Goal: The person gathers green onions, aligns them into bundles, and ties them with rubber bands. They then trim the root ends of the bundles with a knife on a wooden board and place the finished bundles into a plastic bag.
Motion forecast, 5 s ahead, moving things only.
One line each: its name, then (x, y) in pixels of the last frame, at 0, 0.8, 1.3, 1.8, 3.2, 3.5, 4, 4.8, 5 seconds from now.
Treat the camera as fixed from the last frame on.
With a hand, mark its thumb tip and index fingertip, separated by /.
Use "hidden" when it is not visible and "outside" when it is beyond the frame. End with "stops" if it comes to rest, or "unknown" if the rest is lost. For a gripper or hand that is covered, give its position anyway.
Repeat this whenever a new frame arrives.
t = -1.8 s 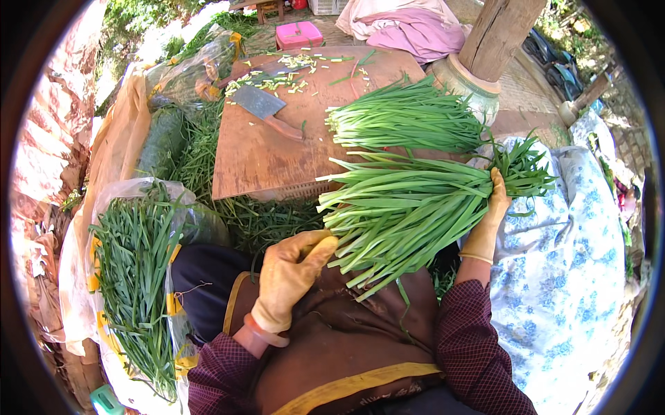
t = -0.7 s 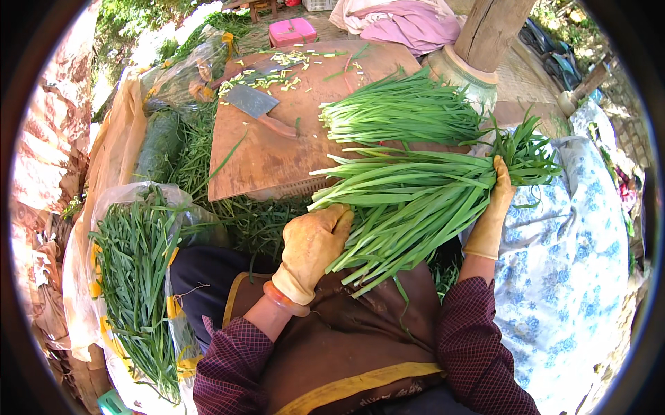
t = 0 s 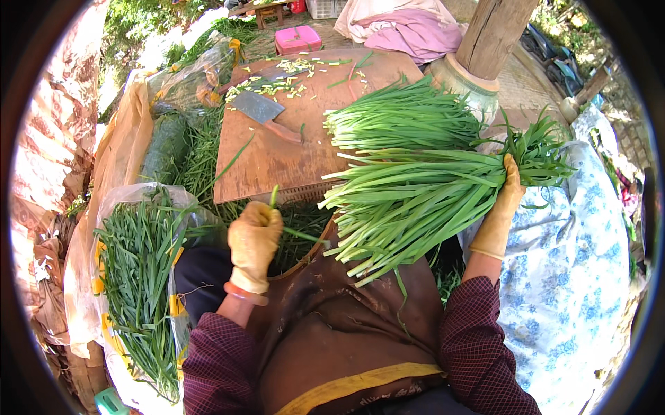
left hand: (273, 212)/(266, 217) (334, 223)/(336, 228) (208, 209)/(195, 198) (314, 210)/(317, 215) (271, 239)/(275, 231) (157, 219)/(169, 215) (337, 241)/(344, 228) (261, 227)/(255, 205) (335, 224)/(335, 217)
right hand: (507, 158)/(503, 152) (494, 162)/(488, 158) (497, 169)/(492, 163) (498, 169)/(491, 163) (492, 166)/(482, 164) (491, 166)/(484, 162) (491, 163)/(483, 156) (491, 164)/(485, 162) (490, 160)/(489, 157)

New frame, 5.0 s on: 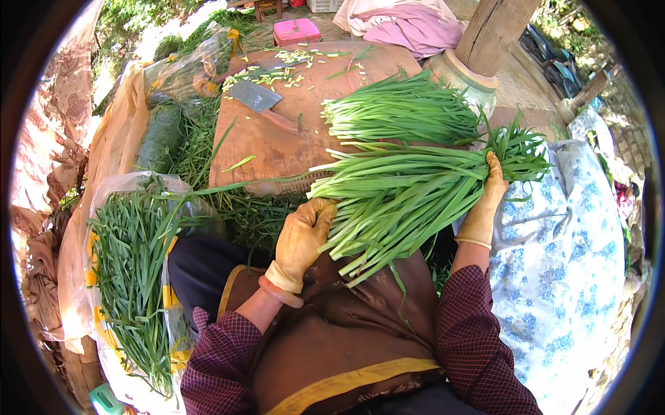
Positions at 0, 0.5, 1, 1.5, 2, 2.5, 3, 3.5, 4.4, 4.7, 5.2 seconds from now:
left hand: (332, 213)/(331, 206) (300, 236)/(299, 233) (264, 229)/(268, 220) (334, 238)/(335, 227) (202, 199)/(200, 193) (292, 223)/(292, 219) (276, 214)/(273, 195) (371, 197)/(370, 194) (185, 332)/(199, 317) (260, 227)/(263, 216) (332, 187)/(336, 192)

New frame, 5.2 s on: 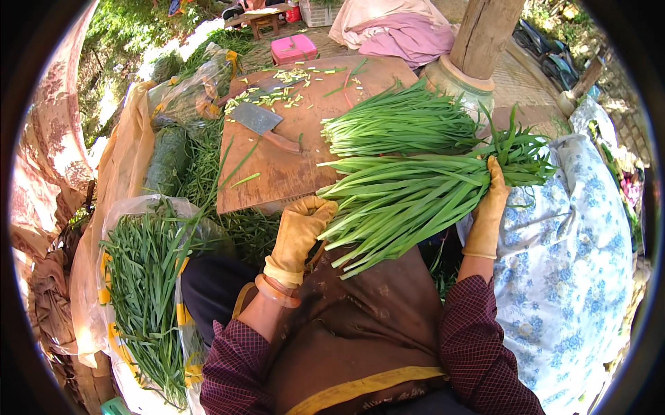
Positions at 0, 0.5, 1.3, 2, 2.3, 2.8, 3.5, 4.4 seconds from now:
left hand: (334, 205)/(338, 210) (210, 213)/(221, 212) (339, 210)/(338, 201) (313, 209)/(310, 212) (214, 221)/(204, 212) (324, 249)/(333, 252) (346, 315)/(350, 302) (316, 264)/(313, 274)

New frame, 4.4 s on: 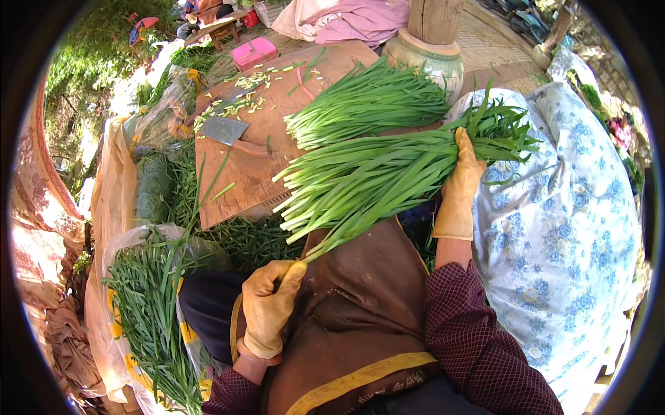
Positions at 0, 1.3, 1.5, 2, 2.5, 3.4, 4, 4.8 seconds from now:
bunch of green onions: (397, 174) (402, 171) (402, 151) (251, 120) (300, 175) (405, 175) (406, 185) (403, 181)
left hand: (297, 262)/(296, 273) (218, 254)/(215, 247) (279, 246)/(232, 208) (255, 200)/(235, 156) (312, 236)/(304, 197) (393, 224)/(373, 143) (279, 262)/(284, 261) (331, 231)/(332, 213)
right hand: (459, 128)/(463, 126) (461, 128)/(463, 123) (449, 106)/(457, 98) (205, 147)/(196, 90) (274, 224)/(262, 172) (428, 120)/(434, 103) (470, 132)/(466, 130) (468, 126)/(457, 122)

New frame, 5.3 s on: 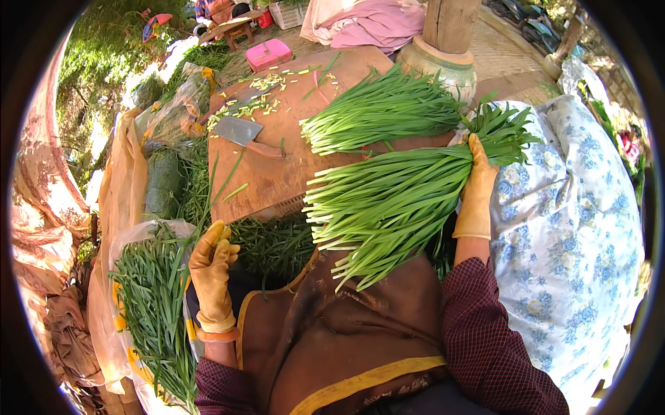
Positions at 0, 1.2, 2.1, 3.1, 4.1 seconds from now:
left hand: (228, 240)/(224, 225) (284, 269)/(280, 258) (298, 257)/(299, 254) (327, 276)/(326, 272) (240, 246)/(241, 236)
right hand: (472, 137)/(473, 134) (472, 144)/(468, 140) (469, 152)/(470, 145) (475, 156)/(468, 151) (471, 150)/(471, 147)

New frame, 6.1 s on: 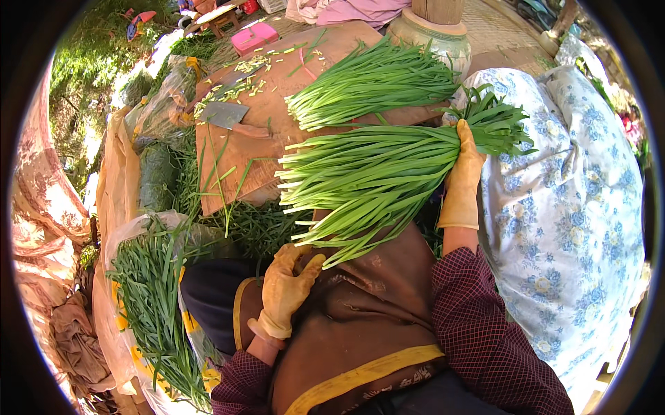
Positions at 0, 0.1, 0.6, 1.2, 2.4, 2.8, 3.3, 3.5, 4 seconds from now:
bunch of green onions: (395, 173) (396, 173) (397, 172) (403, 168) (419, 191) (415, 189) (417, 187) (419, 181) (447, 188)
left hand: (312, 260)/(307, 253) (323, 264)/(324, 254) (148, 252)/(155, 245) (279, 241)/(279, 231) (314, 221)/(325, 216) (315, 254)/(312, 247) (145, 244)/(163, 235) (263, 221)/(248, 194) (264, 187)/(274, 188)
right hand: (458, 121)/(462, 121) (461, 121)/(461, 121) (462, 122)/(467, 122) (476, 121)/(469, 114) (487, 132)/(471, 127) (483, 129)/(470, 122) (492, 131)/(475, 126) (494, 129)/(475, 124) (513, 144)/(498, 132)

